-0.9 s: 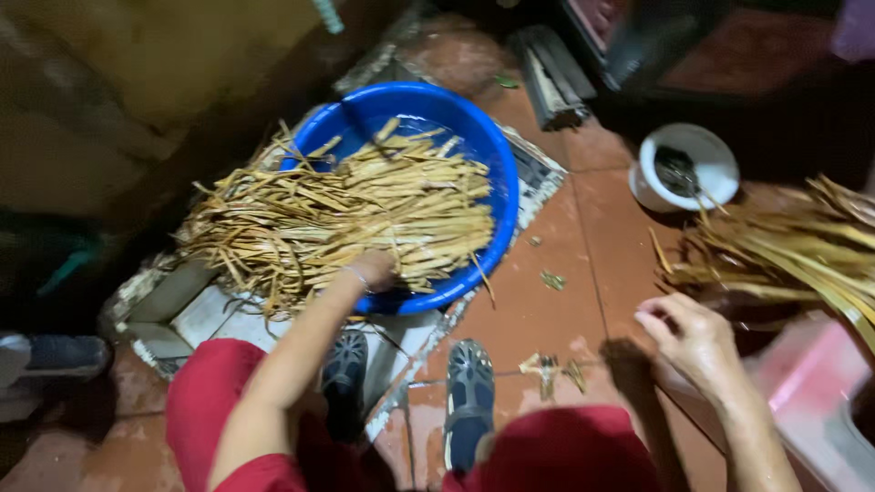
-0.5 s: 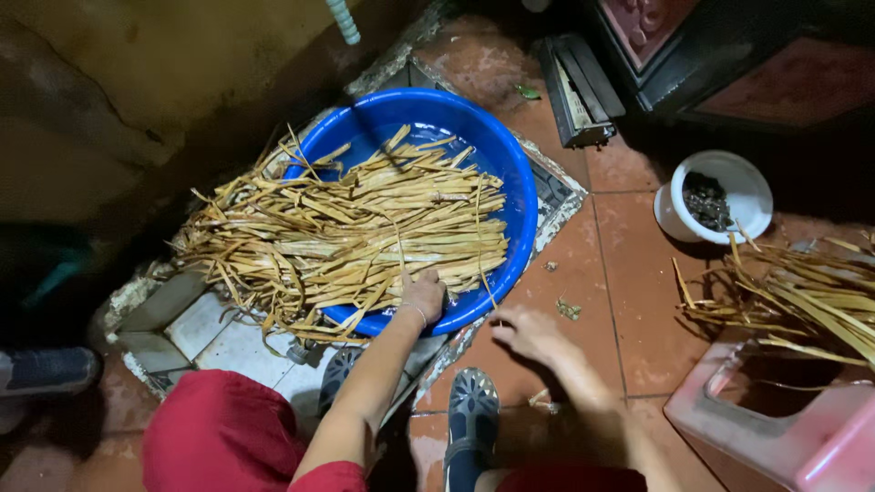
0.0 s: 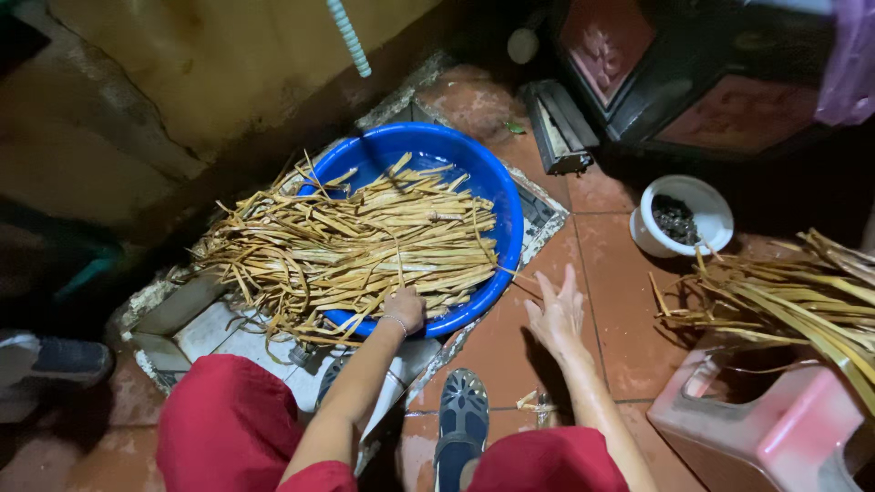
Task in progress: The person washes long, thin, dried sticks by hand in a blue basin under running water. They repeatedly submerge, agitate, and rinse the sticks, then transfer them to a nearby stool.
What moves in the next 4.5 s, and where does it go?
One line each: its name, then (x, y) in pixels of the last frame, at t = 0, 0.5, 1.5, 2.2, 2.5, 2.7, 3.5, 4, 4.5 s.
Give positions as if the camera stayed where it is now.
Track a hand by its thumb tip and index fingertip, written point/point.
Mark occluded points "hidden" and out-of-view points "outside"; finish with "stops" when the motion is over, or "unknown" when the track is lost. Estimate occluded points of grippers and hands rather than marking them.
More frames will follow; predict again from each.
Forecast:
long flat dried stick: hidden (460, 228) (510, 174) (587, 228) (596, 249) (600, 261) (536, 261) (511, 273) (478, 252)
left hand: (422, 312)/(419, 306) (466, 227)/(461, 235) (514, 173)/(505, 202) (525, 253)/(523, 268) (497, 278)/(493, 294) (474, 294)/(469, 305) (399, 295)/(400, 291) (426, 283)/(425, 273) (480, 209)/(481, 199)
right hand: (529, 307)/(536, 278) (493, 239)/(480, 228) (528, 141)/(525, 141) (694, 167)/(700, 164) (765, 177)/(766, 187) (806, 201)/(804, 202) (629, 203)/(618, 205) (580, 213)/(569, 217) (506, 146)/(503, 156)

